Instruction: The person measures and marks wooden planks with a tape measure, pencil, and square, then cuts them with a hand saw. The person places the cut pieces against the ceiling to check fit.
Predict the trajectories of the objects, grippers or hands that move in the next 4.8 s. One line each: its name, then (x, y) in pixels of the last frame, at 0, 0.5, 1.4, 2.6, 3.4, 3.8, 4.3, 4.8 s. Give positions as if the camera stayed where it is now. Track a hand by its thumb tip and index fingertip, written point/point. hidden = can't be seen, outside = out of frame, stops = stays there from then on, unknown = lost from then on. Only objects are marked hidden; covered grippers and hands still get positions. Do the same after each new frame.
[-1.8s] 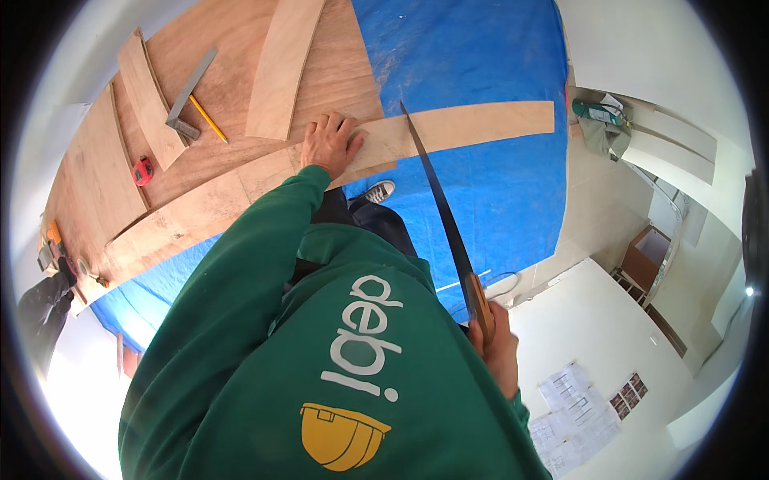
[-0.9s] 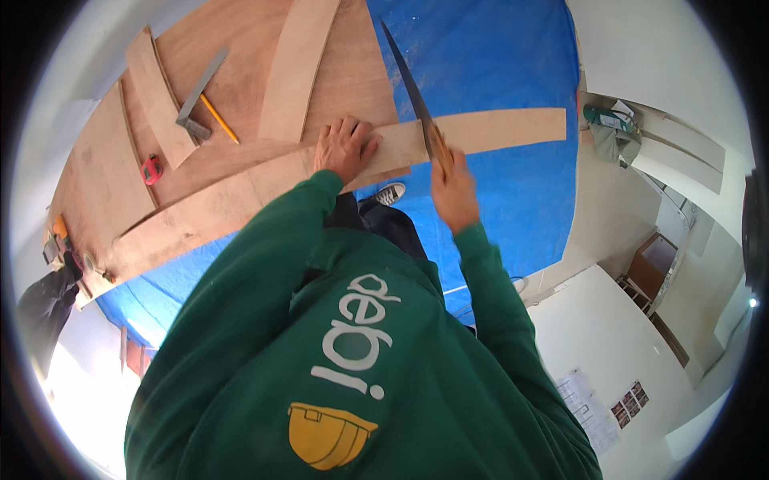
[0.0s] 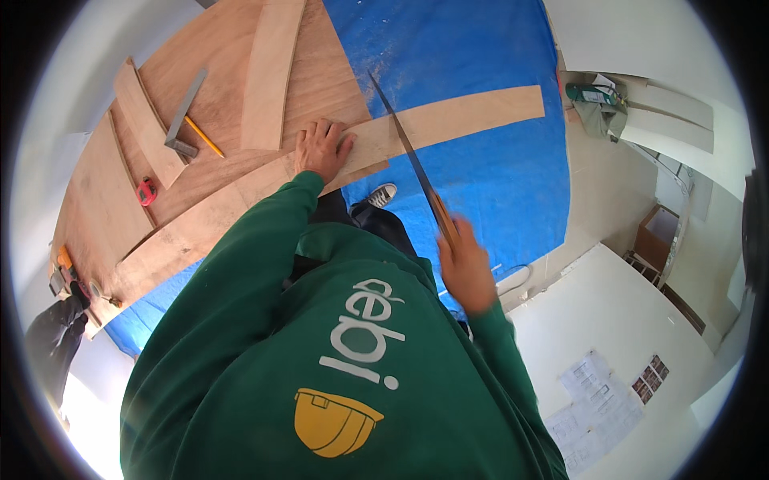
hand saw with wooden handle: (418, 168) (386, 94) (439, 220) (400, 127) (392, 106) (398, 139) (408, 155) (445, 225)
short plywood plank piece: (473, 113) (473, 113) (473, 113) (473, 113) (473, 113) (481, 118) (468, 98) (475, 104)
left hand: (350, 139)/(343, 128) (352, 139)/(345, 128) (348, 140)/(341, 129) (348, 136)/(341, 125) (391, 105)/(380, 83) (453, 136)/(445, 116) (449, 119)/(436, 100) (449, 127)/(438, 107)
right hand: (441, 235)/(452, 215) (403, 146)/(414, 139) (463, 303)/(475, 281) (417, 193)/(428, 179) (401, 148)/(411, 140) (398, 169)/(408, 159) (425, 208)/(433, 195) (473, 297)/(482, 275)

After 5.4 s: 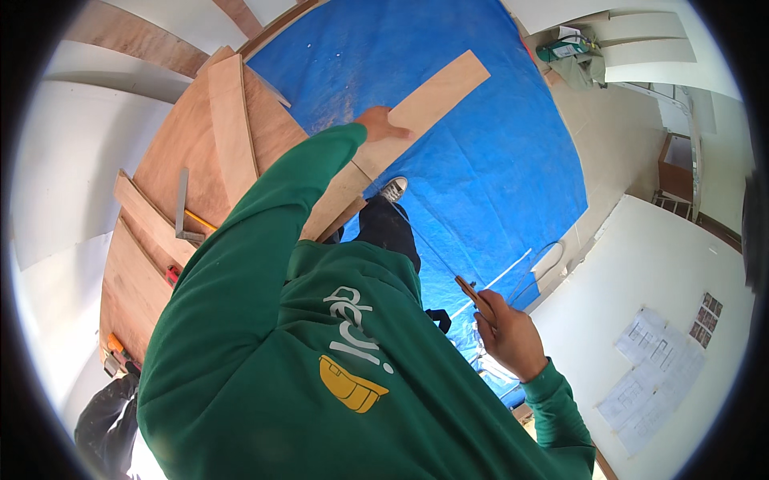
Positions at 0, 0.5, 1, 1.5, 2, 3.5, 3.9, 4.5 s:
hand saw with wooden handle: (430, 248) (376, 193) (374, 181) (404, 211) (234, 141) stops
short plywood plank piece: (424, 107) (421, 110) (442, 98) (202, 145) (219, 358) (182, 336) (181, 317) (184, 319)
left hand: (411, 138)/(396, 121) (412, 139)/(403, 122) (428, 125)/(418, 106) (237, 203)/(233, 183) (224, 348)/(229, 336) (182, 323)/(187, 316) (197, 303)/(194, 299) (189, 306)/(192, 301)
right hand: (468, 307)/(473, 287) (421, 247)/(423, 227) (397, 208)/(397, 192) (416, 225)/(425, 196) (307, 182)/(283, 162) unknown

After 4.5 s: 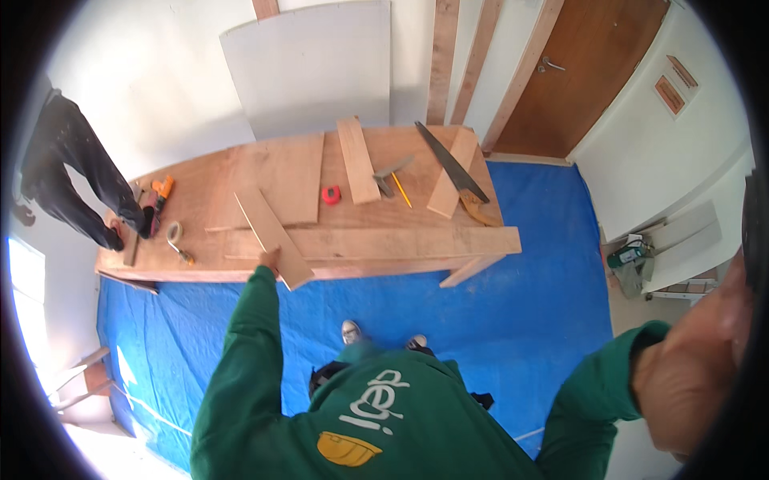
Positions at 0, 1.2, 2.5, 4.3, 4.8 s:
short plywood plank piece: (274, 238) (269, 218) (270, 214) (265, 231) (251, 213)
yellow pencil: (401, 190) (401, 190) (425, 208) (405, 173) (398, 182)
left hand: (278, 242)/(277, 246) (269, 240)/(254, 231) (278, 227)/(252, 224) (288, 246)/(246, 238) (255, 240)/(230, 219)

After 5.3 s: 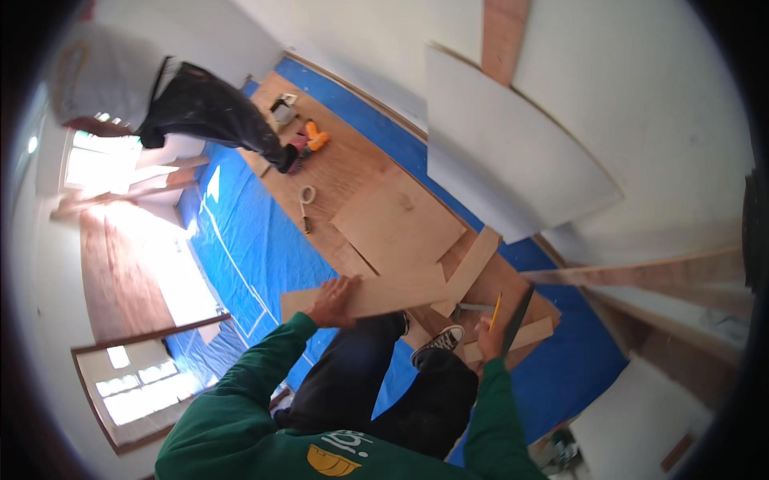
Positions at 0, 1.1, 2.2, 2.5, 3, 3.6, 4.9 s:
short plywood plank piece: (365, 296) (533, 457) hidden hidden hidden hidden hidden
left hand: (352, 321)/(357, 276) (455, 406)/(497, 363) unknown

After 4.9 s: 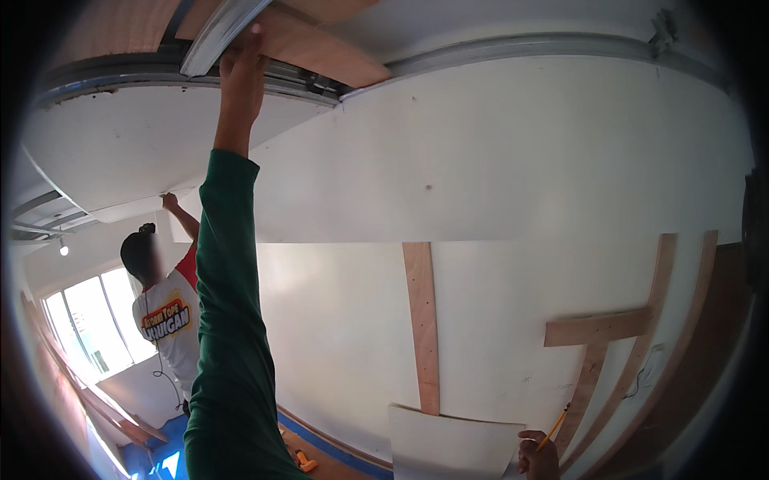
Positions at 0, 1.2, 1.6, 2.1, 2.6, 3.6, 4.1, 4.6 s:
short plywood plank piece: (300, 46) (274, 61) (276, 61) (284, 58) (274, 62) (278, 61) (284, 66) (305, 81)
yellow pencil: (554, 426) (550, 434) (546, 436) (537, 436) (537, 436) (585, 346) (556, 131) (573, 129)
left hand: (259, 31)/(254, 24) (259, 40)/(250, 50) (257, 34)/(234, 57) (320, 76)/(323, 46) (294, 60)/(284, 41) (304, 58)/(295, 37) (299, 57)/(289, 38) (291, 45)/(282, 30)
right hand: (524, 444)/(519, 435) (531, 453)/(523, 450) (523, 453)/(516, 450) (517, 454)/(508, 452) (517, 454)/(510, 452) (575, 353)/(576, 352) (572, 128)/(583, 133) (582, 126)/(591, 126)

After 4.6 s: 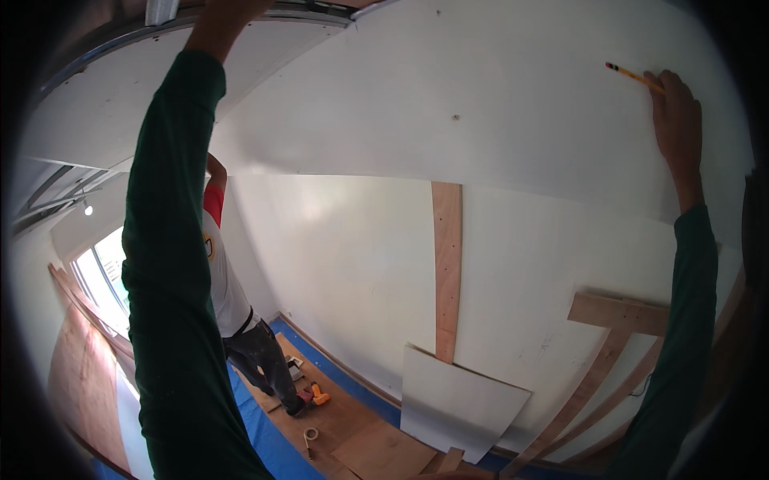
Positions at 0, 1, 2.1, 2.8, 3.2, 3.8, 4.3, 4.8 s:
short plywood plank piece: (306, 4) outside hidden hidden hidden hidden (263, 7) outside
yellow pencil: (637, 78) (618, 76) hidden (622, 79) stops

